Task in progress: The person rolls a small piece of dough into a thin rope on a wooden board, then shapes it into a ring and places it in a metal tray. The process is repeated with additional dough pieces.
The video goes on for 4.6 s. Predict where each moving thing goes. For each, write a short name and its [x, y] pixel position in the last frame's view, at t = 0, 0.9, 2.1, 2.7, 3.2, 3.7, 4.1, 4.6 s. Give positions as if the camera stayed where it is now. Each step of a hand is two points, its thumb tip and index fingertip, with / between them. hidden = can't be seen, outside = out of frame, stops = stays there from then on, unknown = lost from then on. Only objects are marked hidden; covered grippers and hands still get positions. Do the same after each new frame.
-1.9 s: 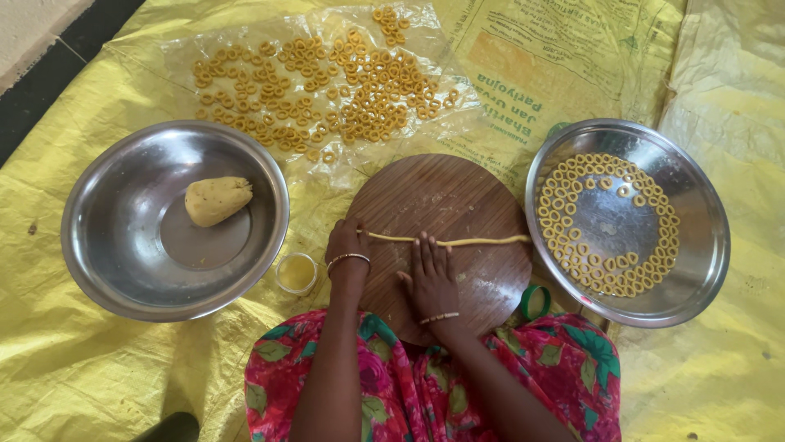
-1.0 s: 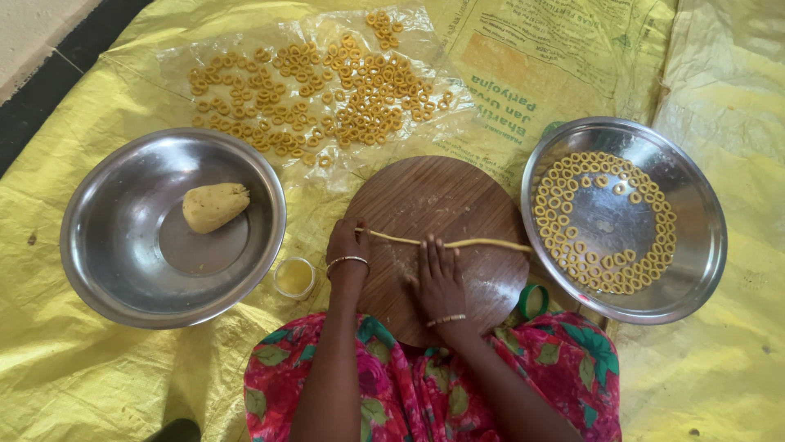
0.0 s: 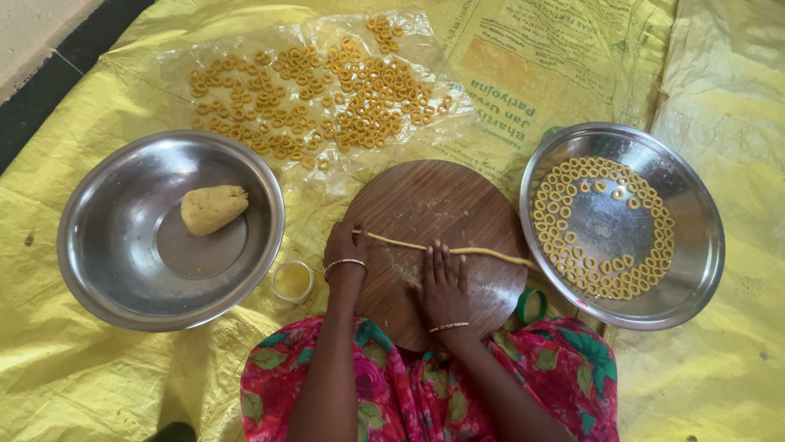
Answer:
thin yellow dough rope: [451, 250] [458, 249] [446, 235] [448, 237] [443, 247] [394, 246] [396, 247] [394, 255]
left hand: [363, 232]/[360, 224] [363, 231]/[359, 224] [363, 233]/[358, 225] [362, 229]/[358, 222] [365, 230]/[360, 224] [320, 220]/[304, 209] [315, 221]/[299, 212] [313, 220]/[297, 209]
right hand: [412, 278]/[433, 245] [417, 276]/[442, 244] [431, 247]/[452, 217] [434, 255]/[457, 224] [516, 269]/[522, 263] [477, 251]/[475, 240] [411, 274]/[414, 242] [383, 290]/[395, 255]

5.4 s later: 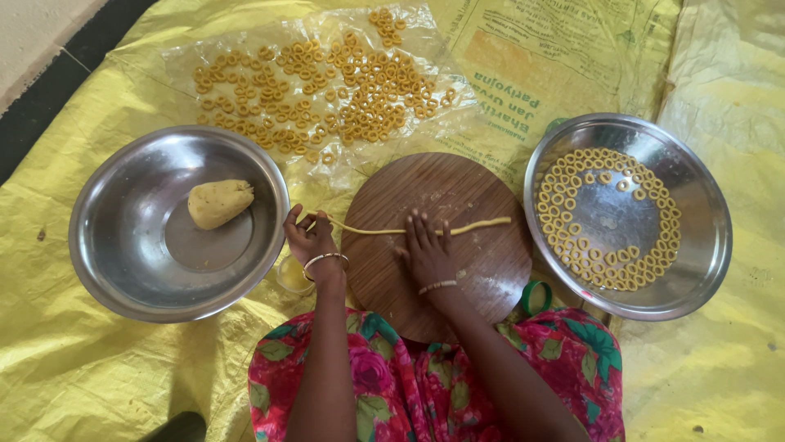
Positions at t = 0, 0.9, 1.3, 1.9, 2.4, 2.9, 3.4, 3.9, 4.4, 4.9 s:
thin yellow dough rope: [402, 231] [408, 241] [409, 249] [412, 236] stops
right hand: [398, 249]/[409, 217] [403, 266]/[415, 234] [408, 278]/[422, 244] [416, 258]/[430, 226] [419, 262]/[434, 230] [422, 259]/[441, 225] [428, 256]/[446, 223] [428, 254]/[448, 220] [433, 252]/[451, 220] [438, 258]/[457, 227]

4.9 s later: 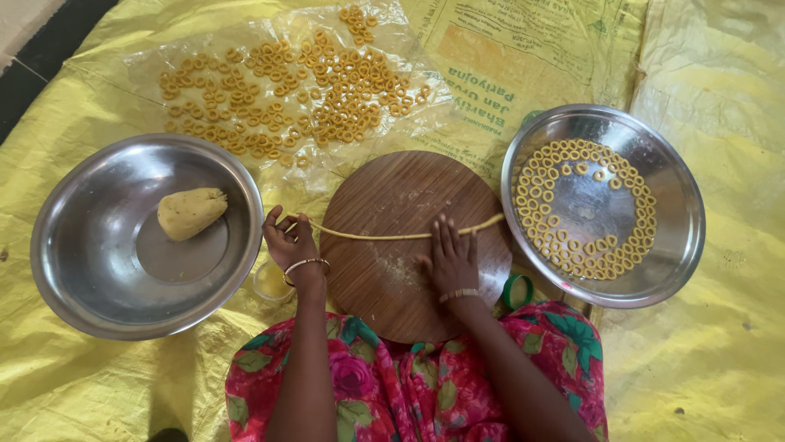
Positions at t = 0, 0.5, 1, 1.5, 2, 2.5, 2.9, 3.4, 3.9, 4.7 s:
thin yellow dough rope: [392, 238] [394, 241] [382, 235] [357, 238] [364, 233] [365, 233] [368, 227] [369, 228] [371, 229] [376, 237]
left hand: [303, 218]/[279, 208] [301, 217]/[277, 209] [284, 217]/[258, 209] [263, 223]/[234, 217] [265, 220]/[236, 212] [264, 222]/[236, 214] [266, 221]/[239, 213] stops
right hand: [418, 255]/[436, 222] [459, 251]/[457, 231] [482, 230]/[481, 216] [454, 230]/[453, 215] [386, 256]/[392, 221] [386, 256]/[401, 219] [386, 238]/[402, 204] [390, 236]/[407, 201] [395, 234]/[413, 202] [407, 262]/[424, 226]

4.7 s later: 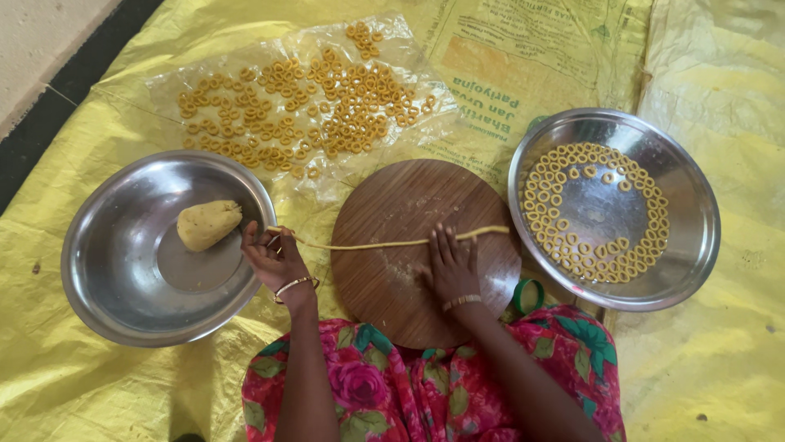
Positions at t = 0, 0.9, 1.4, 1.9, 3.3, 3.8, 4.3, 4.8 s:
thin yellow dough rope: [386, 244] [391, 244] [391, 244] [390, 240] [391, 245] [392, 244] [391, 232] [430, 237]
left hand: [285, 231]/[254, 224] [284, 229]/[253, 221] [284, 230]/[253, 222] [283, 232]/[251, 225] [279, 230]/[246, 224] [279, 231]/[245, 224] [336, 226]/[297, 206] [409, 242]/[392, 213]
right hand: [417, 268]/[434, 233] [431, 271]/[447, 237] [434, 271]/[450, 235] [436, 251]/[448, 218] [442, 272]/[449, 237] [442, 271]/[461, 235] [441, 224]/[438, 200] [412, 244]/[413, 234]

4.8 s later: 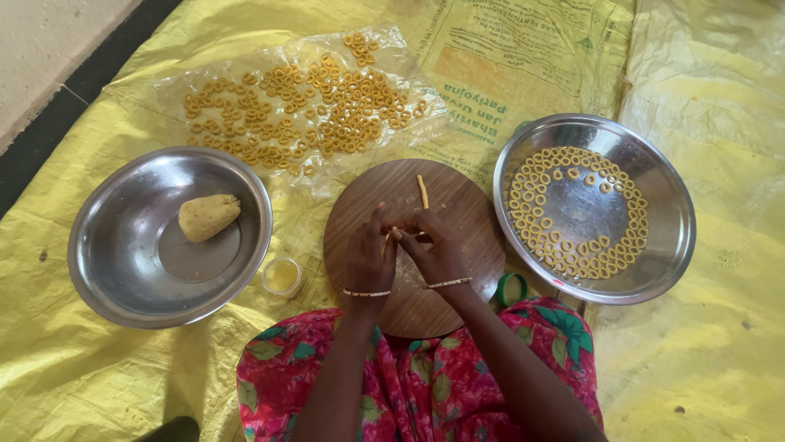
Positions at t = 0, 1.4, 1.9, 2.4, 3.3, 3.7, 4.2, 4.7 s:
thin yellow dough rope: [415, 227] [415, 231] [406, 223] [427, 214] stops
left hand: [395, 233]/[379, 203] [414, 254]/[411, 240] [371, 237]/[367, 230] [386, 250]/[394, 247] [407, 243]/[404, 237] [412, 246]/[413, 241] stops
right hand: [398, 234]/[399, 225] [460, 282]/[452, 251] [454, 260]/[458, 249] [441, 227]/[443, 227] [430, 257]/[430, 249] [425, 255]/[426, 249] [430, 246]/[426, 235] [416, 252]/[416, 240]

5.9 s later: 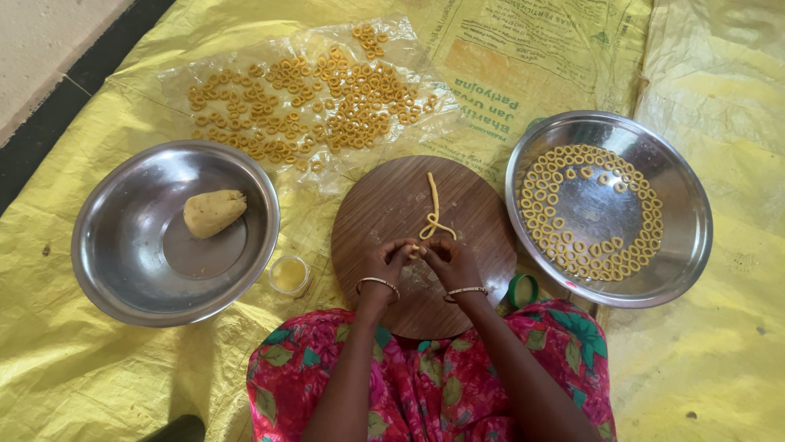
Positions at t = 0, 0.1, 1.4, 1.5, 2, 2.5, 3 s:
small yellow dough ring: [416, 252] [415, 251] [407, 257] [399, 263] hidden hidden hidden
left hand: [409, 246]/[413, 241] [411, 248]/[414, 243] [403, 255]/[402, 248] [396, 257]/[397, 255] [397, 241]/[412, 253] [398, 247]/[408, 242] [404, 250]/[401, 248]
right hand: [423, 250]/[424, 247] [425, 249]/[424, 246] [431, 248]/[430, 235] [435, 245]/[438, 229] [410, 268]/[408, 257] [429, 268]/[427, 261] [425, 262]/[425, 254]

